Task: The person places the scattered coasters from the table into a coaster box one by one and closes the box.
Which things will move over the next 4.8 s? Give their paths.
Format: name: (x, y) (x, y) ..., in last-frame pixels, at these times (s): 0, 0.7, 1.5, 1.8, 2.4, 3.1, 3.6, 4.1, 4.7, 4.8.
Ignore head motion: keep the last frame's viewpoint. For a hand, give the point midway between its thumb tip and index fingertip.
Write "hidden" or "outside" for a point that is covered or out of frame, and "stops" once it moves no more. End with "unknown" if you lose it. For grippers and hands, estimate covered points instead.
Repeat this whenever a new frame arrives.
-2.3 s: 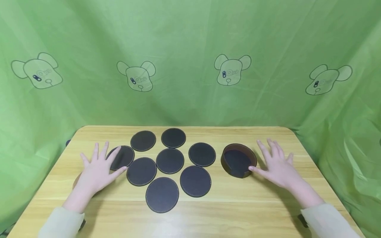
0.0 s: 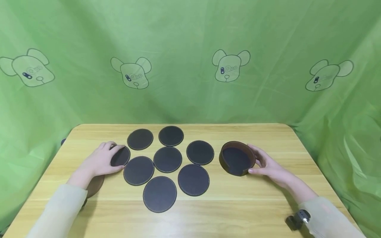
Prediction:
round black leather coaster: (118, 157) (116, 155) (135, 149) (147, 147) (176, 148) (210, 148) (231, 154) (236, 156) stops
left hand: (135, 155) (133, 154) (151, 148) (162, 147) (191, 148) (224, 150) (244, 155) (249, 158) (250, 161) (250, 162)

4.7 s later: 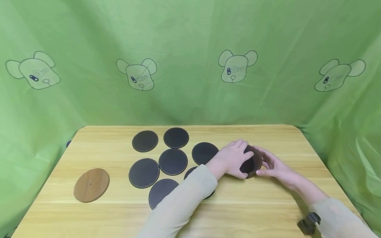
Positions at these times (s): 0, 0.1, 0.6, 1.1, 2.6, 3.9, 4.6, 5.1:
left hand: (257, 164) (257, 164) (254, 160) (234, 150) (173, 138) (166, 138) (166, 139) (170, 138)

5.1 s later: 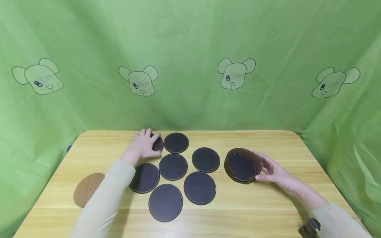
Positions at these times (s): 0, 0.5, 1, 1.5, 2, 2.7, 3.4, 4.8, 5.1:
round black leather coaster: (151, 143) (166, 143) (183, 148) (203, 154) (221, 159) (238, 162) (244, 165) stops
left hand: (170, 143) (184, 143) (200, 149) (219, 156) (237, 163) (253, 166) (259, 168) (249, 166) (241, 160)

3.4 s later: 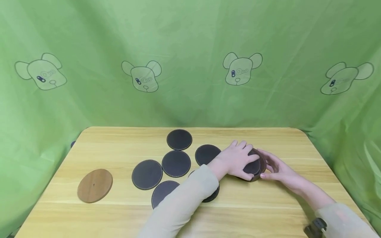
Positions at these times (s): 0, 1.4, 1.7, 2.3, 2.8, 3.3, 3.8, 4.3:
left hand: (263, 166) (254, 165) (245, 158) (221, 147) (209, 144) (201, 140) stops

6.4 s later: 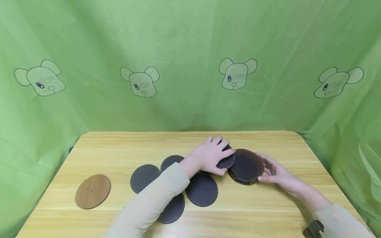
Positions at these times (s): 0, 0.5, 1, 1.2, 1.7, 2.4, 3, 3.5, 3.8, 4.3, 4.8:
round black leather coaster: (223, 157) (234, 161) (241, 164) (242, 164) (246, 165) (245, 166) stops
left hand: (239, 159) (251, 165) (257, 169) (259, 169) (261, 170) (261, 172) (260, 172) (252, 167) (245, 165) (235, 159) (229, 163)

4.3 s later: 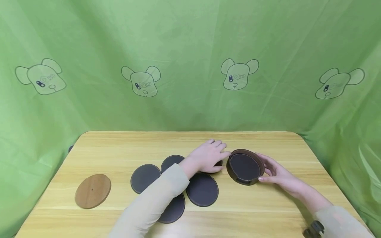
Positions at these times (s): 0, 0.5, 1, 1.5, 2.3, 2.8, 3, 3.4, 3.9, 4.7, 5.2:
round black leather coaster: (208, 162) (208, 162) (208, 161) (208, 161) (208, 159) (216, 153) (221, 153) (230, 156) (243, 162) (249, 166) (248, 166)
left hand: (235, 159) (229, 163) (229, 164) (228, 163) (227, 161) (234, 156) (238, 156) (248, 159) (260, 166) (265, 169) (266, 169)

